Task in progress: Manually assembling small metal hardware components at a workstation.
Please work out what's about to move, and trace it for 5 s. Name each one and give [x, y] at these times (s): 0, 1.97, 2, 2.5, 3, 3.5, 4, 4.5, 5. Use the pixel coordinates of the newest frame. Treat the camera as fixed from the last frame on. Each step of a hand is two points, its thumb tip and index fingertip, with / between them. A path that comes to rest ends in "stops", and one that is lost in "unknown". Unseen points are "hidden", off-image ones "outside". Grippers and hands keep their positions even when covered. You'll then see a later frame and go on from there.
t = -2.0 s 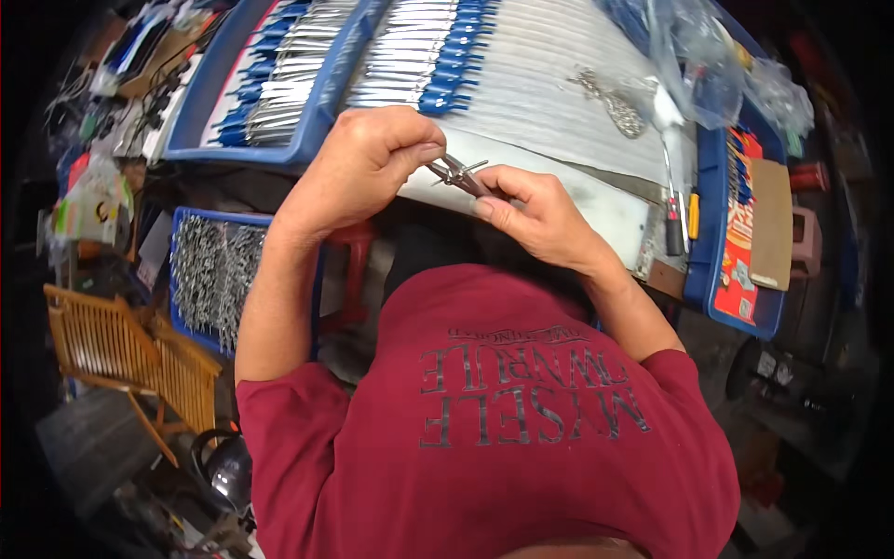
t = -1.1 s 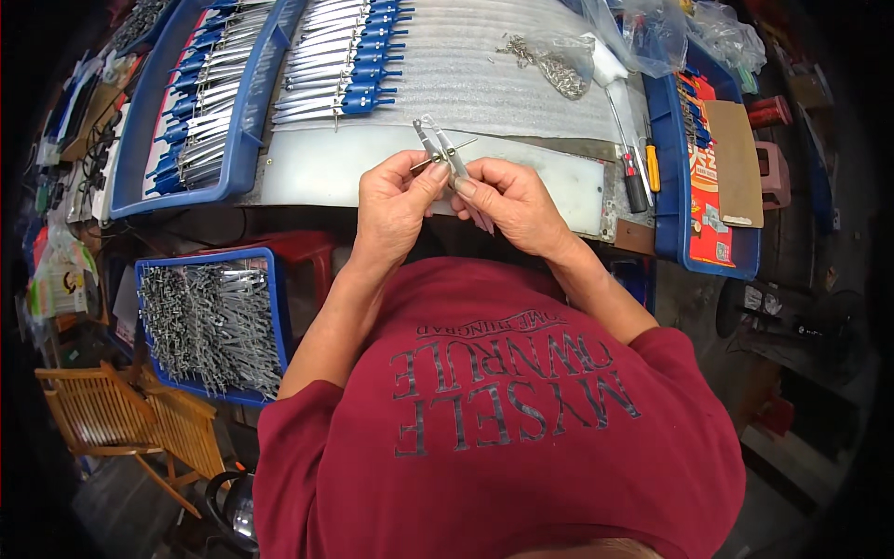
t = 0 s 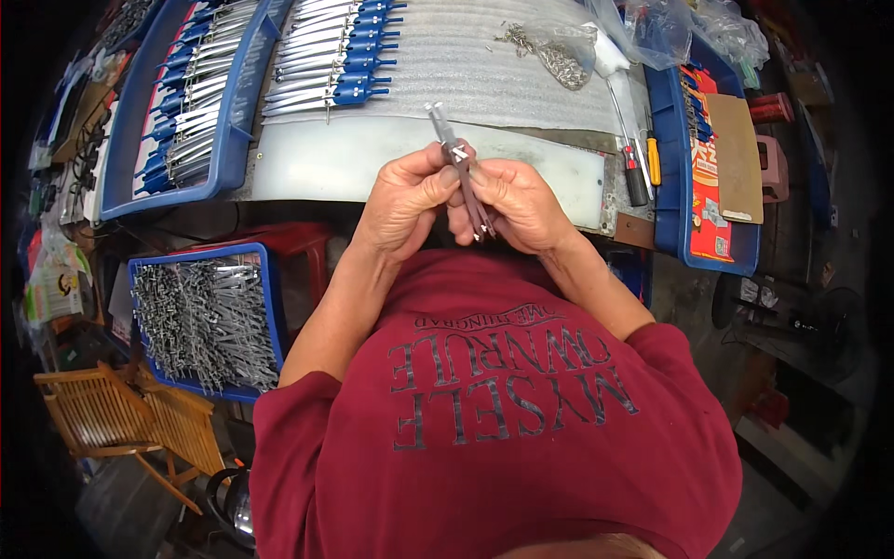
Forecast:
left hand: [457, 173]/[473, 162] [456, 155]/[460, 157] [455, 154]/[460, 157] [457, 159]/[458, 159] [461, 165]/[466, 164] [465, 170]/[467, 174] [469, 172]/[476, 175] [459, 164]/[472, 171] [458, 162]/[465, 164]
right hand: [476, 170]/[456, 200] [461, 188]/[464, 197] [460, 187]/[464, 197] [458, 188]/[469, 199] [459, 190]/[478, 199] [498, 169]/[508, 174] [484, 164]/[486, 173] stops

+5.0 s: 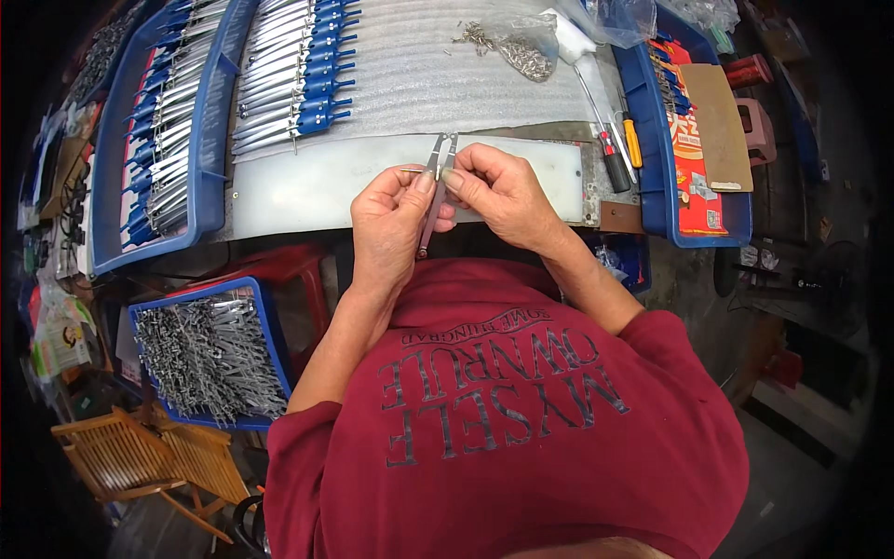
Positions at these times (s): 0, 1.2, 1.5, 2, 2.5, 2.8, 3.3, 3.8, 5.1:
left hand: [427, 175]/[435, 175] [440, 181]/[450, 180] stops
right hand: [449, 178]/[459, 186] [460, 160]/[458, 169] [456, 160]/[454, 167] [447, 170]/[447, 171] [450, 164]/[450, 175] [448, 169]/[453, 178] [448, 169]/[456, 173] [454, 160]/[469, 177] [447, 173]/[460, 179]

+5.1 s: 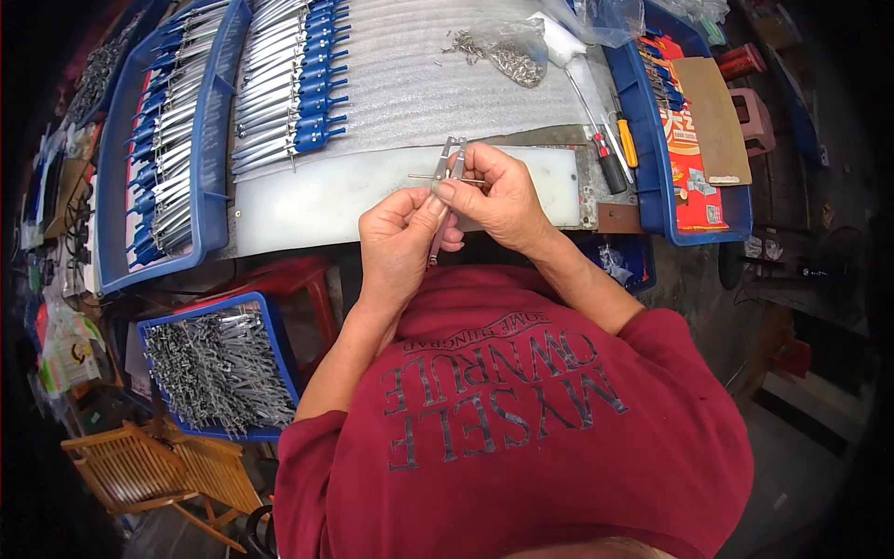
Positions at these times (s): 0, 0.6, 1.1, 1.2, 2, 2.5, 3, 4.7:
right hand: [441, 186]/[455, 190] [446, 182]/[459, 185] [452, 178]/[459, 182] [451, 178]/[458, 182] [446, 187]/[457, 187] [462, 168]/[462, 183] [456, 173]/[455, 178] [470, 156]/[467, 167]

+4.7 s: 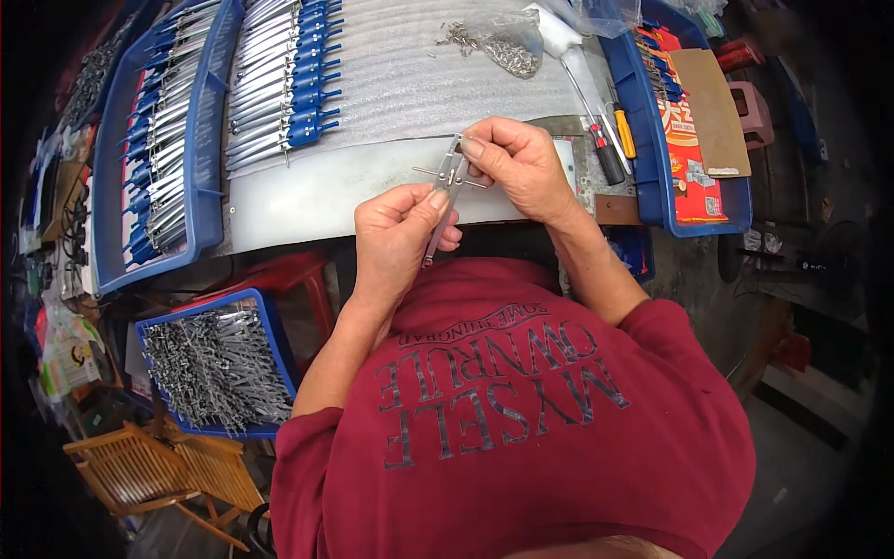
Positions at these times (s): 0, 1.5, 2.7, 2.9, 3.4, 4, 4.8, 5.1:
silver metal drawing compass body: [446, 193] [446, 194] [450, 165] [451, 163] [449, 163] [447, 164] [456, 176] [462, 192]
left hand: [439, 193]/[451, 197] [443, 192]/[455, 179] [451, 188]/[439, 166] [446, 187]/[437, 163] [440, 188]/[429, 161] [439, 189]/[429, 165] [447, 197]/[437, 174] [458, 211]/[448, 187]
right hand: [465, 146]/[462, 157] [469, 129]/[468, 141] [476, 129]/[474, 144] [479, 128]/[476, 144] [465, 161]/[452, 158] [453, 174]/[463, 182] [473, 148]/[462, 142] [470, 180]/[478, 187]

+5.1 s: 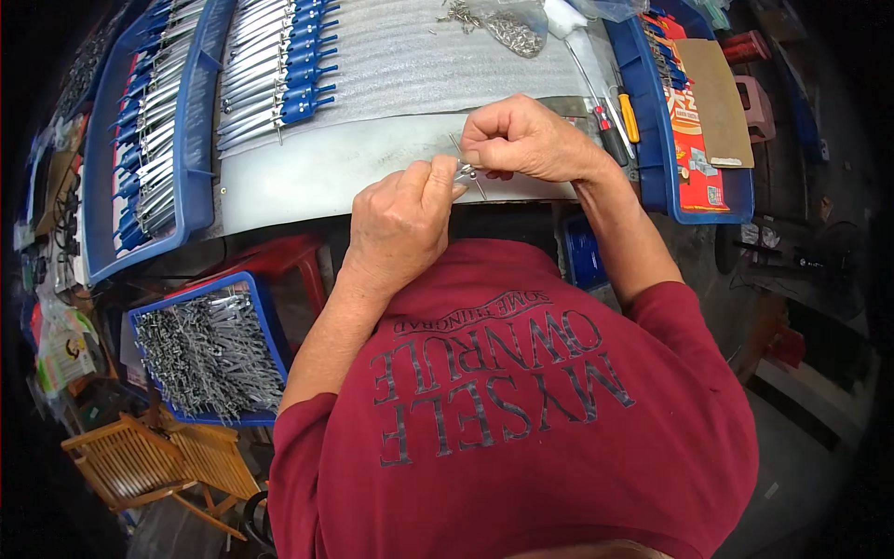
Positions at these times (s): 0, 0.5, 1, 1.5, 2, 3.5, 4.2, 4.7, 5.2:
silver metal drawing compass body: [462, 170] [466, 180] [453, 164] [455, 162] [448, 162] [445, 144] [437, 147] [420, 133] [423, 137]
left hand: [458, 190]/[448, 164] [456, 199]/[450, 174] [442, 187]/[432, 164] [436, 186]/[432, 160] [439, 184]/[436, 163] [451, 166]/[432, 134] [430, 171]/[420, 146] [413, 155]/[406, 133] [410, 159]/[405, 135]
right hand: [470, 158]/[478, 166] [477, 168]/[486, 171] [494, 107]/[482, 138] [501, 126]/[492, 149] [481, 133]/[480, 152] [461, 113]/[460, 122] [496, 98]/[463, 125] outside outside

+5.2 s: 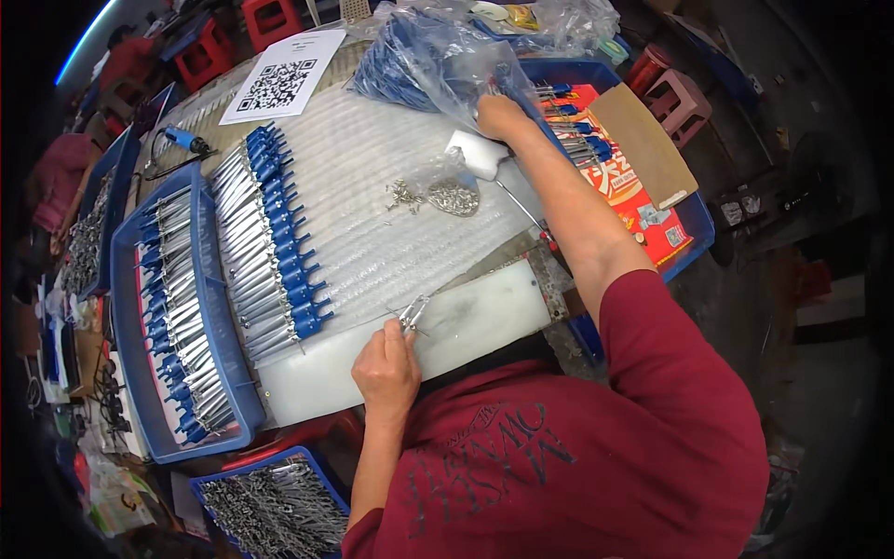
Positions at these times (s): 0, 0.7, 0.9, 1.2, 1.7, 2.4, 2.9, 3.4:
silver metal drawing compass body: [409, 319] [416, 317] [414, 319] [409, 320] [426, 336] [428, 345] [429, 352] [429, 358]
blue plastic compass cap: hidden [501, 95] [493, 108] [456, 240] [460, 287] [460, 308] [450, 329] [448, 337]
left hand: [406, 338]/[395, 323] [416, 334]/[404, 326] [415, 333]/[403, 328] [409, 338]/[397, 327] [424, 353]/[412, 342] unknown
right hand: [484, 116]/[484, 114] [495, 79]/[502, 86] [483, 86]/[483, 91] [447, 208]/[446, 218] [462, 254]/[458, 268] [466, 276]/[462, 288] [459, 300]/[461, 312] [458, 319]/[454, 320]

